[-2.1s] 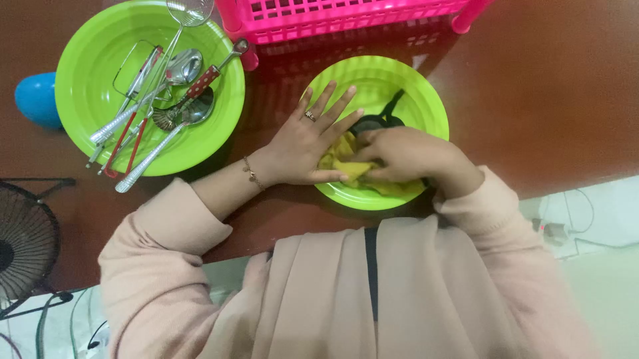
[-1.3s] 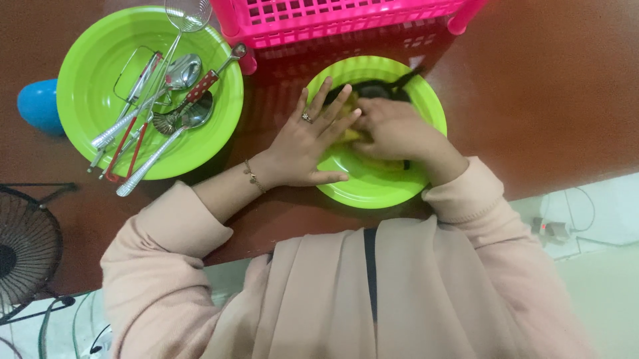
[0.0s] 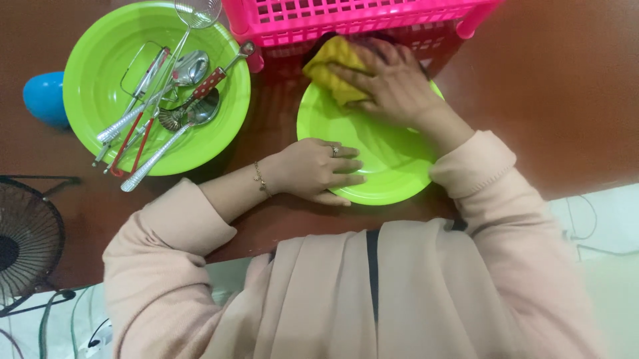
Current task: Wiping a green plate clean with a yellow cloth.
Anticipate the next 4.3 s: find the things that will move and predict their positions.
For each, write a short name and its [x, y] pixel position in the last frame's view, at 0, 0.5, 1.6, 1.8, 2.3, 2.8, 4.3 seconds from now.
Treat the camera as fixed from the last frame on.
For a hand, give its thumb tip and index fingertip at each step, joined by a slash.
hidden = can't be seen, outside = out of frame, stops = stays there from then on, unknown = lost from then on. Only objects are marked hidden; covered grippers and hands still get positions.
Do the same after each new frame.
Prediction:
yellow cloth with black trim: [344, 67] [387, 58] [394, 52] [395, 51] [394, 52] [392, 53] [370, 78]
green plastic plate: [371, 130] [374, 128] [372, 128] [372, 128] [373, 128] [373, 129] [377, 153]
left hand: [347, 198]/[360, 175] [350, 199]/[362, 174] [346, 197]/[356, 169] [347, 197]/[356, 169] [347, 199]/[356, 169] [347, 198]/[356, 169] [339, 198]/[352, 164]
right hand: [346, 107]/[331, 63] [382, 90]/[393, 42] [391, 78]/[399, 36] [389, 69]/[407, 33] [390, 75]/[403, 35] [385, 71]/[399, 37] [383, 118]/[373, 66]

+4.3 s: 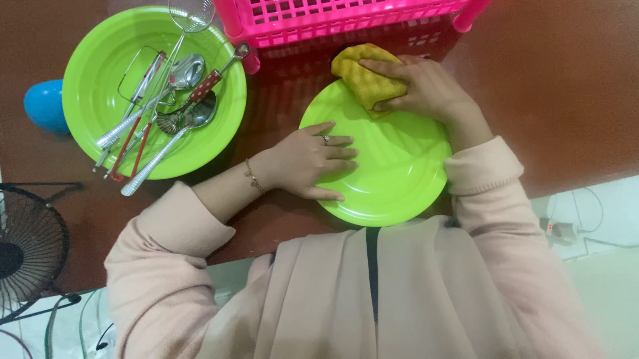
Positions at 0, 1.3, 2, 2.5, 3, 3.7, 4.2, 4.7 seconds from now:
yellow cloth with black trim: [367, 76] [340, 66] [421, 84] [357, 57] [389, 57] stops
green plastic plate: [375, 151] [367, 138] [372, 132] [364, 128] [367, 123] stops
left hand: [339, 197]/[351, 163] [335, 211]/[355, 164] [354, 211]/[364, 162] [330, 208]/[349, 164] [341, 200]/[353, 156] [335, 194]/[353, 148] [338, 193]/[356, 140] [342, 207]/[364, 156]
right hand: [381, 115]/[370, 64] [358, 99]/[334, 57] [412, 126]/[425, 67] [370, 89]/[352, 41] [397, 94]/[394, 40] [385, 93]/[384, 39] [382, 86]/[389, 35] [389, 89]/[390, 41]

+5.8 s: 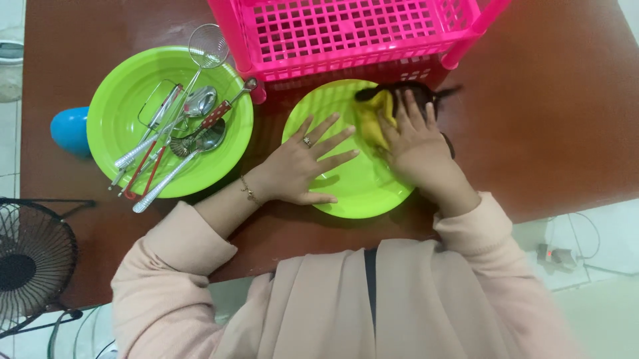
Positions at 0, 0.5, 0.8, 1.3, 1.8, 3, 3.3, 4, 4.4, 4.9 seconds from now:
yellow cloth with black trim: [389, 116] [355, 175] [374, 125] [352, 176] [348, 142] [357, 118] [369, 128] [360, 166] [356, 139] [379, 142]
right hand: [380, 149]/[380, 113] [374, 192]/[355, 188] [380, 153]/[368, 129] [366, 180]/[363, 178] [355, 163]/[353, 154] [364, 147]/[353, 125] [370, 145]/[373, 128] [371, 170]/[361, 161] [355, 163]/[339, 144] [377, 155]/[375, 136]

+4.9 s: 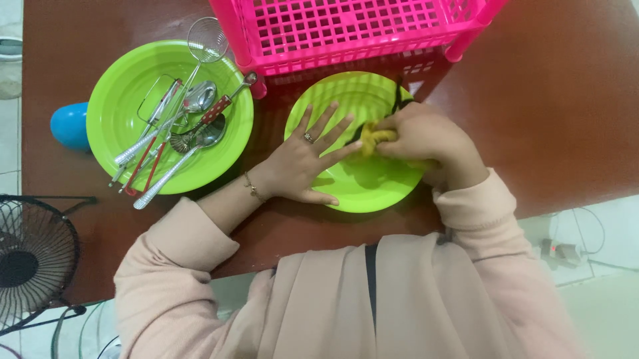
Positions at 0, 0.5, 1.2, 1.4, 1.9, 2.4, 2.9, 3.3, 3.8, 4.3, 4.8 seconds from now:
yellow cloth with black trim: [381, 138] [352, 132] [359, 114] [348, 140] [377, 161] [360, 113] [360, 111] stops
right hand: [379, 151]/[377, 131] [344, 161]/[331, 143] [361, 148]/[353, 124] [354, 166]/[340, 147] [376, 166]/[373, 152] [365, 142]/[353, 116] stops

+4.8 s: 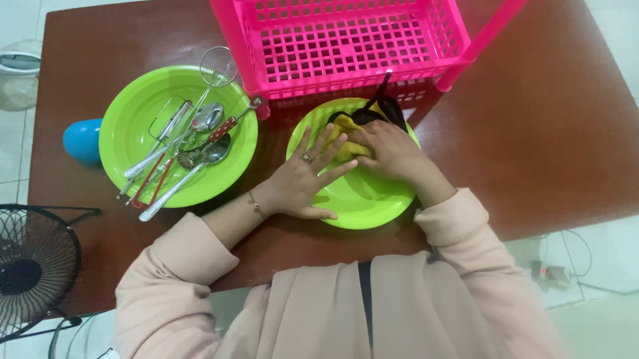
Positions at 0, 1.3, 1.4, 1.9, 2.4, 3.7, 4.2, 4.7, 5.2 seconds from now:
yellow cloth with black trim: [357, 133] [356, 132] [353, 136] [359, 189] [346, 146] [338, 178] [368, 152] [352, 190] [359, 139]
right hand: [357, 161]/[355, 141] [360, 160]/[351, 139] [360, 164]/[348, 143] [374, 197]/[366, 192] [348, 183]/[333, 157] [355, 188]/[334, 177] [381, 170]/[371, 155] [369, 195]/[345, 193] [367, 164]/[353, 145]

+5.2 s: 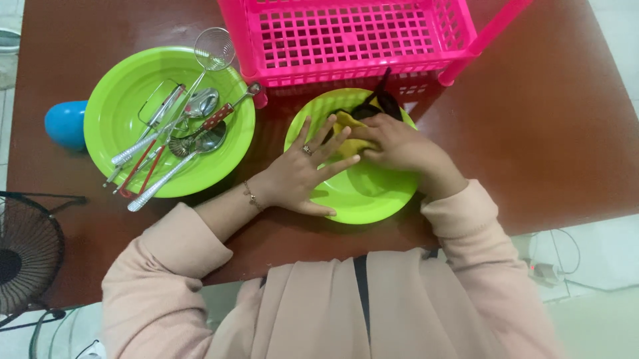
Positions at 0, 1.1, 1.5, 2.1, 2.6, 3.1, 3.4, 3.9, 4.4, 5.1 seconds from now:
yellow cloth with black trim: [359, 132] [360, 134] [360, 184] [351, 127] [350, 187] [354, 135] [344, 160] [367, 173] [347, 139] [341, 180]
right hand: [367, 158]/[353, 137] [368, 159]/[359, 140] [376, 187]/[361, 178] [359, 158]/[346, 136] [376, 193]/[354, 190] [362, 162]/[349, 140] [359, 179]/[342, 159] [378, 177]/[369, 168] [351, 172]/[333, 151] [365, 188]/[338, 184]

